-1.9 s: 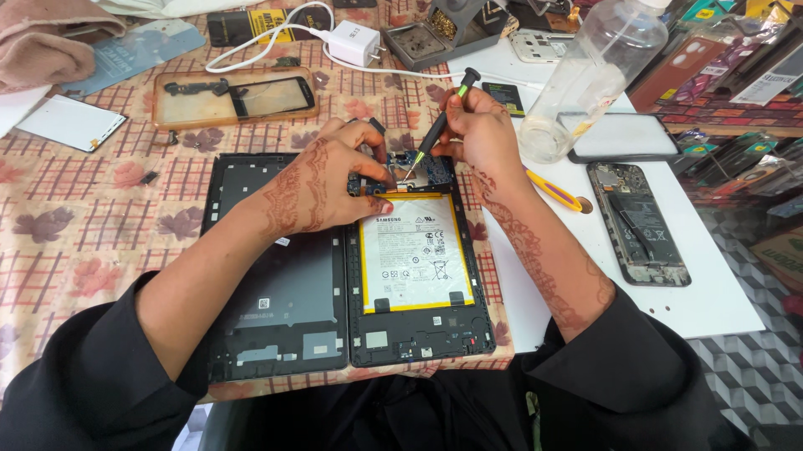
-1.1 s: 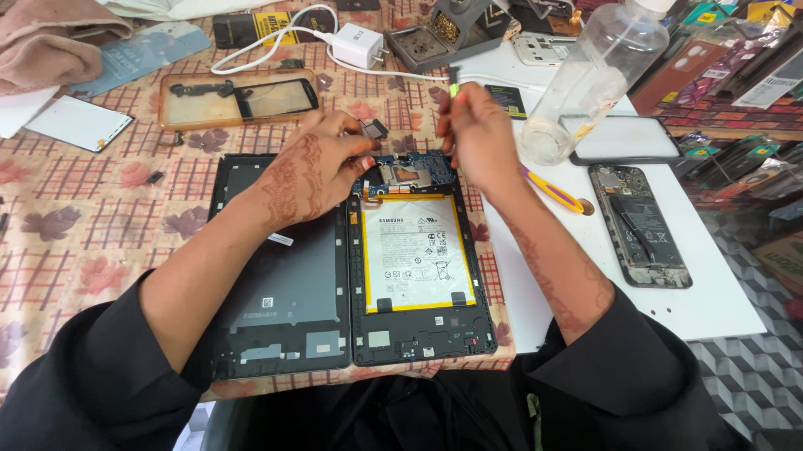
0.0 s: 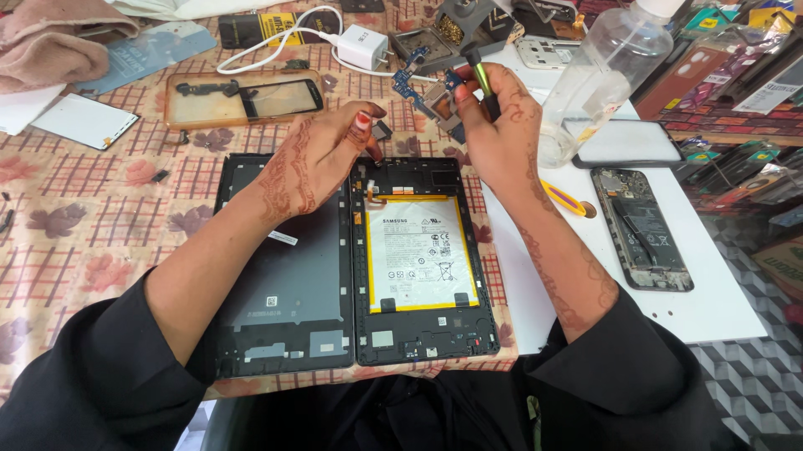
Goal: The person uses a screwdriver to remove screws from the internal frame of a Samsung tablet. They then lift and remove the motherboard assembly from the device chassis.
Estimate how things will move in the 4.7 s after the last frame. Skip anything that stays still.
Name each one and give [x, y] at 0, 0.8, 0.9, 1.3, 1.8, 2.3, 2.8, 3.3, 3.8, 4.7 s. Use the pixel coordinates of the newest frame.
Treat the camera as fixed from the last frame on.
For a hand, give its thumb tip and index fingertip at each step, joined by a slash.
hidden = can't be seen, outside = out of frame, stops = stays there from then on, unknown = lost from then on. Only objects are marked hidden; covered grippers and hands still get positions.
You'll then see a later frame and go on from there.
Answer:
black and green screwdriver: [486, 90] [440, 113] [436, 117] [412, 127] [384, 139] [401, 107] [422, 102] [509, 107] [494, 202] [496, 185]
blue tablet motherboard: [434, 98] [392, 115] [388, 118] [376, 138] [371, 130] [382, 126] [409, 124] [485, 150] [513, 242] [508, 212]
left hand: [376, 113]/[382, 114] [347, 127]/[341, 77] [361, 129]/[345, 74] [377, 115]/[349, 48] [369, 146]/[338, 56] [373, 147]/[340, 51] [377, 168]/[359, 75] [374, 164]/[353, 68] [376, 166]/[350, 64] [387, 234]/[386, 163]
right hand: [453, 78]/[452, 62] [410, 97]/[426, 84] [408, 102]/[423, 89] [381, 122]/[393, 93] [360, 151]/[360, 91] [366, 157]/[370, 112] [390, 154]/[381, 122] [483, 159]/[473, 129] [514, 245]/[477, 214] [483, 235]/[461, 179]

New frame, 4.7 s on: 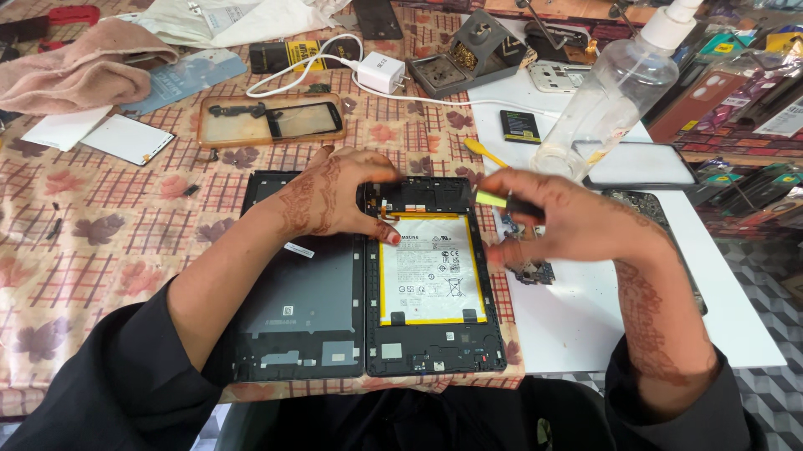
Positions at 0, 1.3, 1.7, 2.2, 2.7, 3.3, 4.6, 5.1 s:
black and green screwdriver: [508, 204] [526, 262] [528, 264] [528, 266] [526, 281] stops
open tablet chassis with white battery: [430, 272] [426, 238] stops
left hand: [399, 249]/[400, 180] [403, 210]/[391, 166] [403, 211]/[390, 169] [402, 210]/[390, 168] [399, 212]/[385, 171] [385, 178]/[370, 155] [339, 179]/[333, 157] [315, 158]/[322, 148]
right hand: [494, 253]/[474, 197] [524, 281]/[557, 207] [528, 288]/[561, 215] [530, 290]/[562, 218] [534, 295]/[560, 249] [523, 308]/[557, 238] stops

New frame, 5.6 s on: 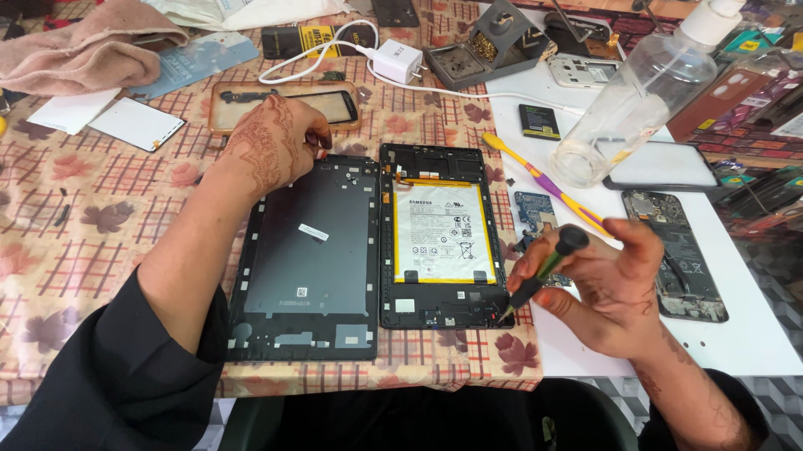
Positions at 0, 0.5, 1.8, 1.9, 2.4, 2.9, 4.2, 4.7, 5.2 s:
black and green screwdriver: [538, 277] [539, 278] [530, 283] [528, 281] [524, 276] [524, 275] [530, 277] [528, 228] [494, 207]
left hand: [321, 143]/[333, 135] [334, 146]/[341, 136] [364, 167]/[360, 161] [366, 171]/[364, 165] [369, 177]/[366, 169] [391, 278]/[427, 194] [393, 290]/[425, 224] [415, 267]/[433, 239] [402, 266]/[411, 252]
right hand: [536, 306]/[588, 231] [537, 299]/[578, 227] [528, 308]/[566, 245] [524, 306]/[564, 241] [523, 305]/[559, 244] [524, 310]/[555, 240] [531, 296]/[564, 237] [522, 247]/[586, 180] [486, 232]/[543, 159]

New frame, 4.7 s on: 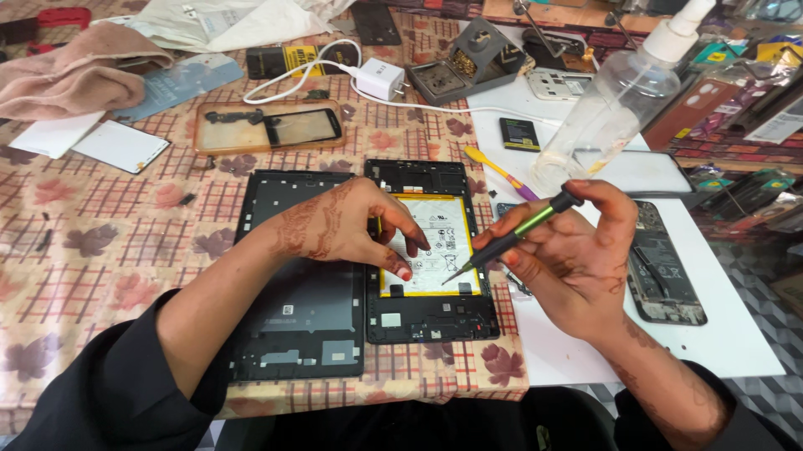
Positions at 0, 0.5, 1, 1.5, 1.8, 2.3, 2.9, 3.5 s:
black and green screwdriver: [512, 238] [478, 218] [482, 266] [473, 276] [469, 291] [475, 285] [474, 278] [473, 277]
left hand: [403, 279]/[421, 251] [391, 278]/[399, 264] [315, 257]/[287, 246] [304, 240]/[276, 234] [302, 237]/[276, 231] [325, 227]/[295, 216] [365, 246]/[335, 218] [366, 249]/[336, 222]
right hand: [507, 256]/[565, 190] [472, 243]/[523, 171] [483, 285]/[512, 212] [475, 298]/[497, 235] [467, 319]/[485, 270] [465, 320]/[497, 258] [464, 311]/[504, 241] [469, 302]/[499, 237]

